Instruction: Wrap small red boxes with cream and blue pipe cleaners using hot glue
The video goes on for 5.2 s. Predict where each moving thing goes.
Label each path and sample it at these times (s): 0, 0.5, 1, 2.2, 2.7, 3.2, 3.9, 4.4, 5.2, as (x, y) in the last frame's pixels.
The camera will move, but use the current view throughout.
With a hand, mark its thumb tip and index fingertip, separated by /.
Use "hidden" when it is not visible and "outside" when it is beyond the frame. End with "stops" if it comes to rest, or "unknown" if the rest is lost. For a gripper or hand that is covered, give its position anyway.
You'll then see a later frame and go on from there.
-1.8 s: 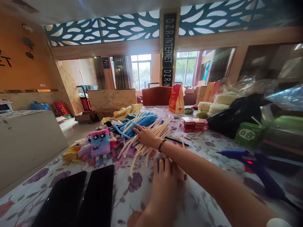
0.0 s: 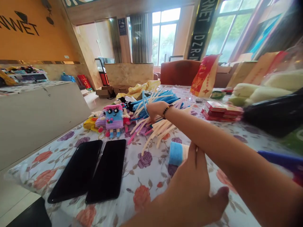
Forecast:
red box wrapped in cream and blue pipe cleaners: (184, 154) (187, 166) (187, 166) (185, 160) (182, 159) stops
bunch of cream pipe cleaners: (162, 128) (162, 128) (162, 128) (162, 128) (162, 128) (162, 126) (163, 122) (160, 125) (155, 126)
left hand: (229, 191)/(210, 143) (240, 201)/(227, 152) (193, 158)/(223, 153) (202, 175)/(204, 156) (208, 180)/(213, 158) (212, 185)/(228, 170) (212, 186)/(225, 167) (213, 186)/(229, 173) (210, 184)/(227, 172)
right hand: (152, 121)/(148, 116) (154, 112)/(146, 99) (154, 135)/(141, 128) (143, 112)/(141, 112) (157, 111)/(154, 106) unknown

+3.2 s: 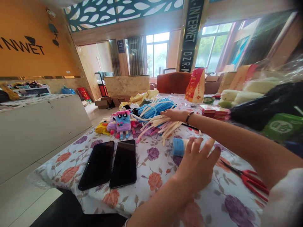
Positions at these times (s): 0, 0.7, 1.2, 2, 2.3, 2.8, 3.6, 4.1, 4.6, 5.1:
bunch of cream pipe cleaners: (167, 124) (166, 121) (163, 124) (160, 124) (160, 122) (163, 122) stops
left hand: (208, 161)/(218, 149) (208, 162)/(216, 146) (209, 161)/(219, 151) (207, 161)/(218, 151) (207, 160)/(217, 150) (202, 156)/(203, 143) (197, 154)/(190, 141) (198, 155)/(190, 141) (196, 154)/(190, 141) (198, 155)/(190, 141)

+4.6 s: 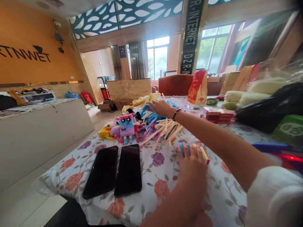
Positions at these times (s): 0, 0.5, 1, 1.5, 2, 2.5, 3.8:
single blue pipe cleaner: hidden hidden (152, 96) (157, 95) (167, 90) (162, 72) (165, 95)
left hand: (204, 159)/(196, 146) (206, 160)/(197, 145) (207, 162)/(198, 145) (204, 160)/(197, 146) (207, 159)/(198, 145) (205, 161)/(199, 145) (202, 162)/(189, 141)
right hand: (148, 110)/(148, 103) (151, 109)/(149, 105) (150, 104)/(151, 99) (151, 111)/(150, 107) (161, 102)/(161, 98) (164, 93)/(163, 90) (162, 100)/(162, 102)

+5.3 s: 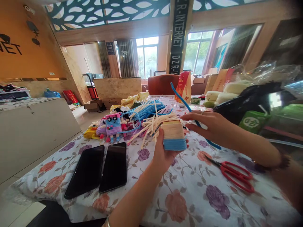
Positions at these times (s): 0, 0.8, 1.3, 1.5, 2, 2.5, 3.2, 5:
red box wrapped in cream and blue pipe cleaners: (174, 135) (184, 145) (185, 147) (187, 145) (183, 141) (196, 150) (199, 152) (186, 140)
single blue pipe cleaner: (193, 115) (210, 143) (210, 138) (200, 128) (217, 135) (213, 132) (213, 128) (207, 162)
left hand: (160, 128)/(178, 128) (169, 132)/(187, 134) (173, 133)/(188, 136) (180, 133)/(189, 133) (191, 149)/(183, 129) (204, 163)/(206, 147) (207, 165)/(209, 151) (195, 148)/(189, 133)
right hand: (186, 125)/(179, 118) (194, 138)/(187, 127) (197, 141)/(191, 125) (196, 137)/(191, 124) (205, 127)/(199, 117) (206, 131)/(202, 114) (206, 130)/(206, 115) (251, 167)/(282, 179)

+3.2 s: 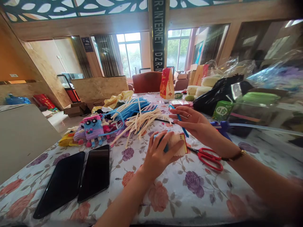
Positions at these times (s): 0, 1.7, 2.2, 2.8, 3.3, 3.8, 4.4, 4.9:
red box wrapped in cream and blue pipe cleaners: (175, 144) (163, 135) (168, 138) (172, 141) stops
single blue pipe cleaner: (180, 121) (181, 152) stops
blue hot glue gun: (222, 128) (222, 128) (219, 129) (222, 135) (215, 142) stops
left hand: (182, 155)/(183, 143) (171, 141)/(165, 128) (176, 145)/(170, 131) (179, 151)/(173, 137) (181, 152)/(178, 143) stops
right hand: (178, 123)/(177, 110) (220, 151)/(242, 157) (211, 138)/(218, 138) (206, 141)/(207, 145) (201, 147)/(204, 154) (201, 148)/(204, 151) (201, 147)/(204, 153) (200, 147)/(205, 157)

